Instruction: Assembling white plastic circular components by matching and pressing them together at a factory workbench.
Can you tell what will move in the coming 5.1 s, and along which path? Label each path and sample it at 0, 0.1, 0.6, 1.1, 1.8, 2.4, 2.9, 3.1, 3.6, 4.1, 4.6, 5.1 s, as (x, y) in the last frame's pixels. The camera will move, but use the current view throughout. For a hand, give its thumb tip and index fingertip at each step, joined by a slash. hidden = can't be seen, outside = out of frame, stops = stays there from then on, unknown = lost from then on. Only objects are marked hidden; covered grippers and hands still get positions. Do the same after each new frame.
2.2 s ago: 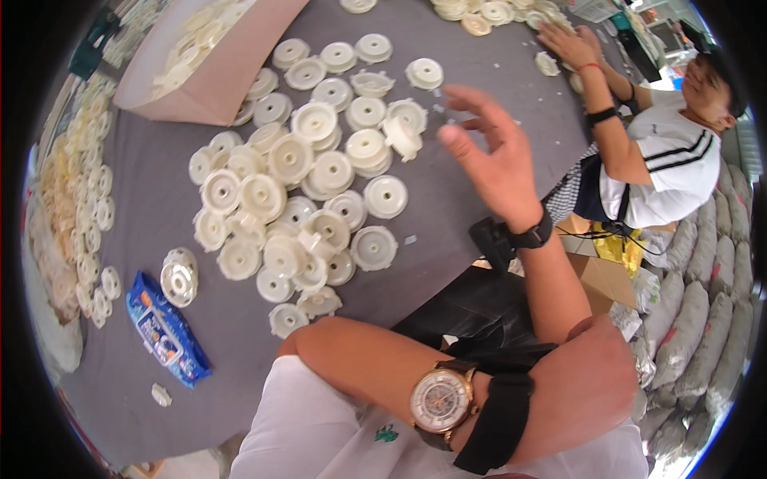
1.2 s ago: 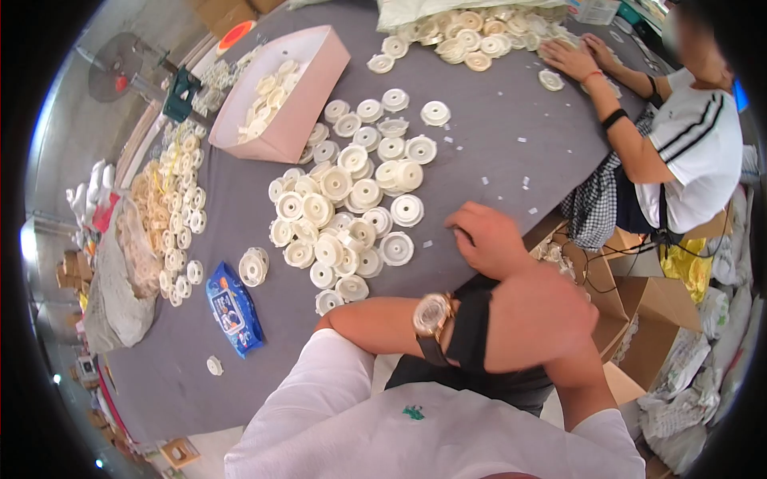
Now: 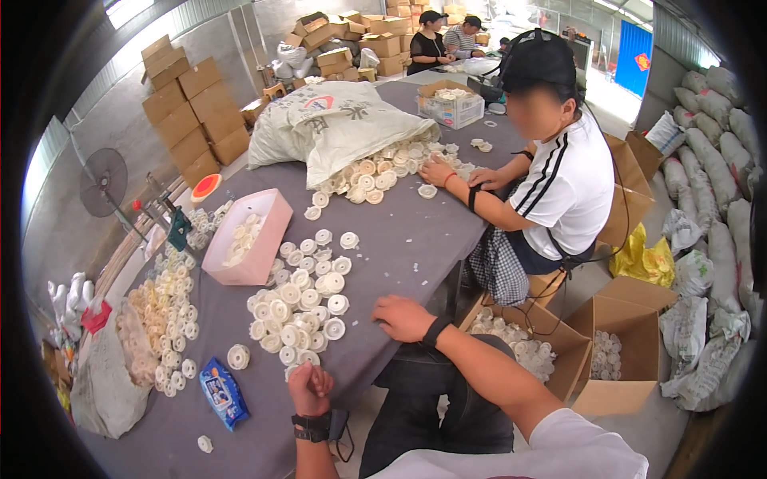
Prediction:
left hand: (305, 361)/(312, 380) (311, 365)/(316, 385) (325, 372)/(329, 392) stops

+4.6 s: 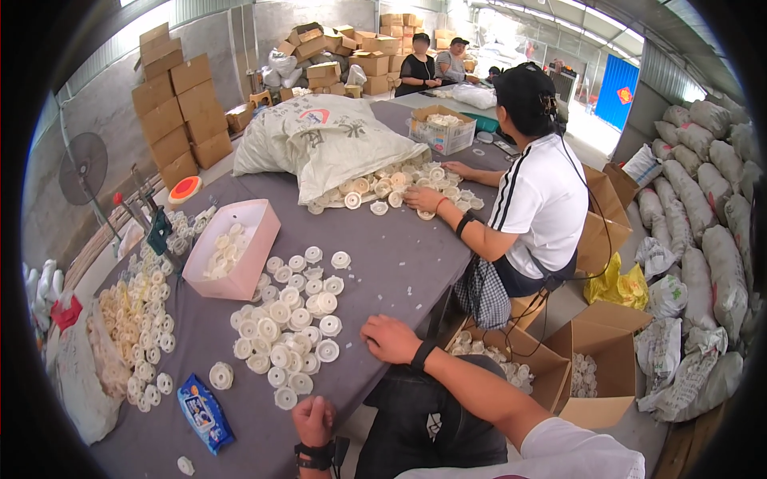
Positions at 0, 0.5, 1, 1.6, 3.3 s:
left hand: (318, 396)/(324, 415) (318, 395)/(324, 413) (318, 396)/(324, 414) (320, 397)/(325, 416) outside/(138, 450)

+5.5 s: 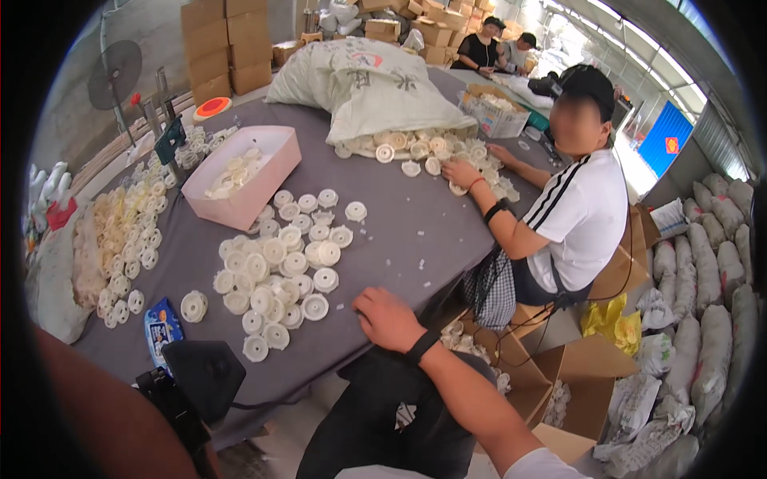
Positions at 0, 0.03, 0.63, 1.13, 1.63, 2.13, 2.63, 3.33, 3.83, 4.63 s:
right hand: (362, 316)/(357, 309) (362, 314)/(357, 307) (362, 311)/(357, 304) (364, 313)/(358, 306) (366, 308)/(361, 303) (372, 312)/(366, 304) (437, 290)/(439, 267) (412, 263)/(411, 251) (411, 257)/(410, 241) (373, 147)/(387, 128)

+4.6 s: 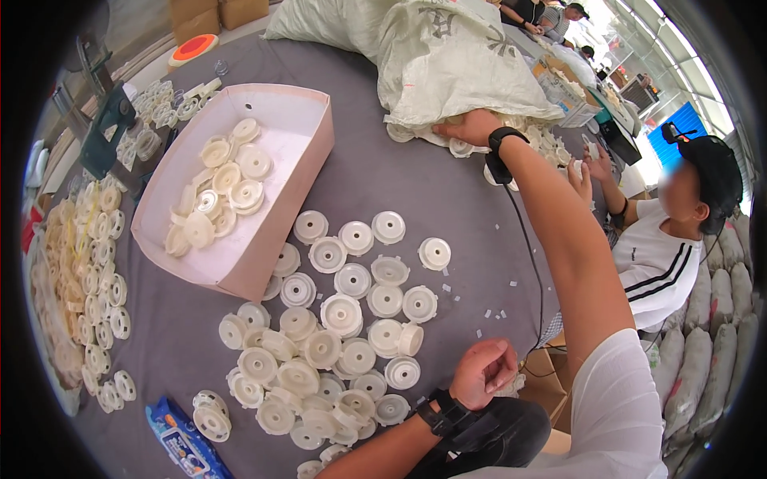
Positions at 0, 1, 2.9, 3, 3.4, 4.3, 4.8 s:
white plastic round cap: hidden (537, 244) (491, 339) (491, 340) (488, 334) (497, 337) (497, 343)
white plastic notched disc: hidden hidden hidden hidden (507, 321) (515, 325) (517, 334)
white plastic disc: hidden hidden (535, 300) (535, 302) (551, 300) hidden hidden
white plastic disc: hidden hidden (519, 335) (519, 336) (508, 349) (539, 371) hidden
white plastic disc: hidden hidden (489, 305) (489, 306) (493, 308) (500, 311) (511, 314)
left hand: (499, 341)/(508, 365) (490, 325)/(505, 329) (505, 331)/(485, 299) (505, 331)/(486, 300) (500, 329)/(487, 300) (503, 329)/(494, 300) (508, 339)/(503, 305)
right hand: (436, 130)/(452, 102) (530, 266)/(547, 232) (537, 305)/(533, 287) (538, 306)/(534, 288) (558, 308)/(556, 287) (538, 364)/(549, 357) (556, 365)/(562, 350)

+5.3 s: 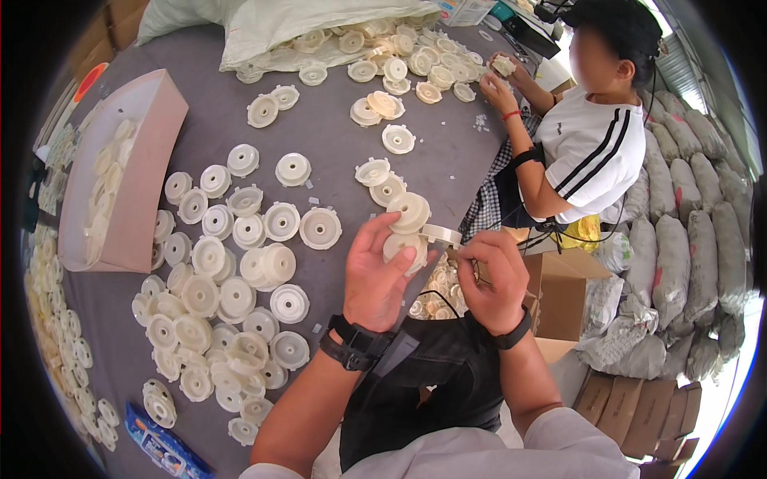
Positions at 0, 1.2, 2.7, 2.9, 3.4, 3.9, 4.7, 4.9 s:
white plastic round cap: (404, 250) (420, 268) (405, 253) (406, 251) (406, 252) (445, 246) (404, 255) (409, 251)
white plastic notched disc: (409, 212) (437, 233) (457, 229) (449, 228) (445, 225) (493, 236) (447, 260) (451, 250)
left hand: (412, 249)/(398, 209) (430, 276)/(428, 234) (418, 267)/(410, 232) (419, 265)/(413, 232) (421, 267)/(415, 235) (452, 261)/(444, 229) (425, 263)/(417, 234) (425, 263)/(419, 234)
right hand: (461, 256)/(465, 245) (444, 259)/(444, 205) (455, 235)/(456, 203) (446, 233)/(447, 205) (442, 232)/(444, 203) (474, 258)/(472, 216) (462, 278)/(415, 234) (476, 256)/(425, 220)

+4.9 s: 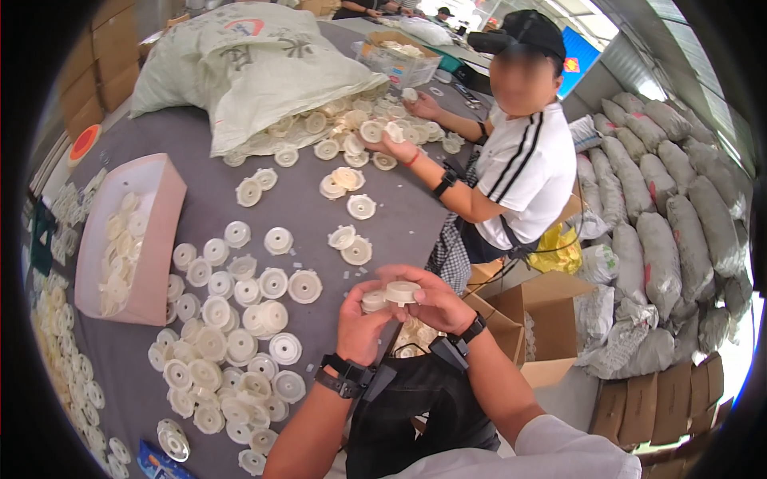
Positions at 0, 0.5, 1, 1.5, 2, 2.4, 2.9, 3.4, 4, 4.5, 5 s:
white plastic round cap: (375, 301) (376, 298) (369, 304) (368, 298) (357, 300) (361, 293) (363, 292) (362, 294) (362, 293) (366, 289) (375, 289)
white plastic notched disc: (403, 292) (324, 352) (390, 279) (386, 277) (390, 276) (395, 275) (400, 277) (394, 284) (389, 294) (392, 293) (402, 272)
left hand: (390, 309)/(383, 285) (383, 304)/(375, 282) (379, 309)/(374, 288) (376, 302)/(371, 283) (377, 307)/(352, 271) (379, 307)/(345, 264) (381, 307)/(354, 267) (377, 305)/(357, 270) (373, 303)/(351, 268) (377, 304)/(347, 269) (381, 300)/(360, 271)
right hand: (421, 293)/(380, 272) (334, 369)/(296, 332) (393, 282)/(377, 264) (387, 277)/(371, 266) (392, 287)/(380, 255) (396, 296)/(392, 248) (400, 300)/(399, 245) (395, 308)/(379, 268) (369, 314)/(362, 276) (374, 308)/(367, 273) (393, 291)/(394, 261)

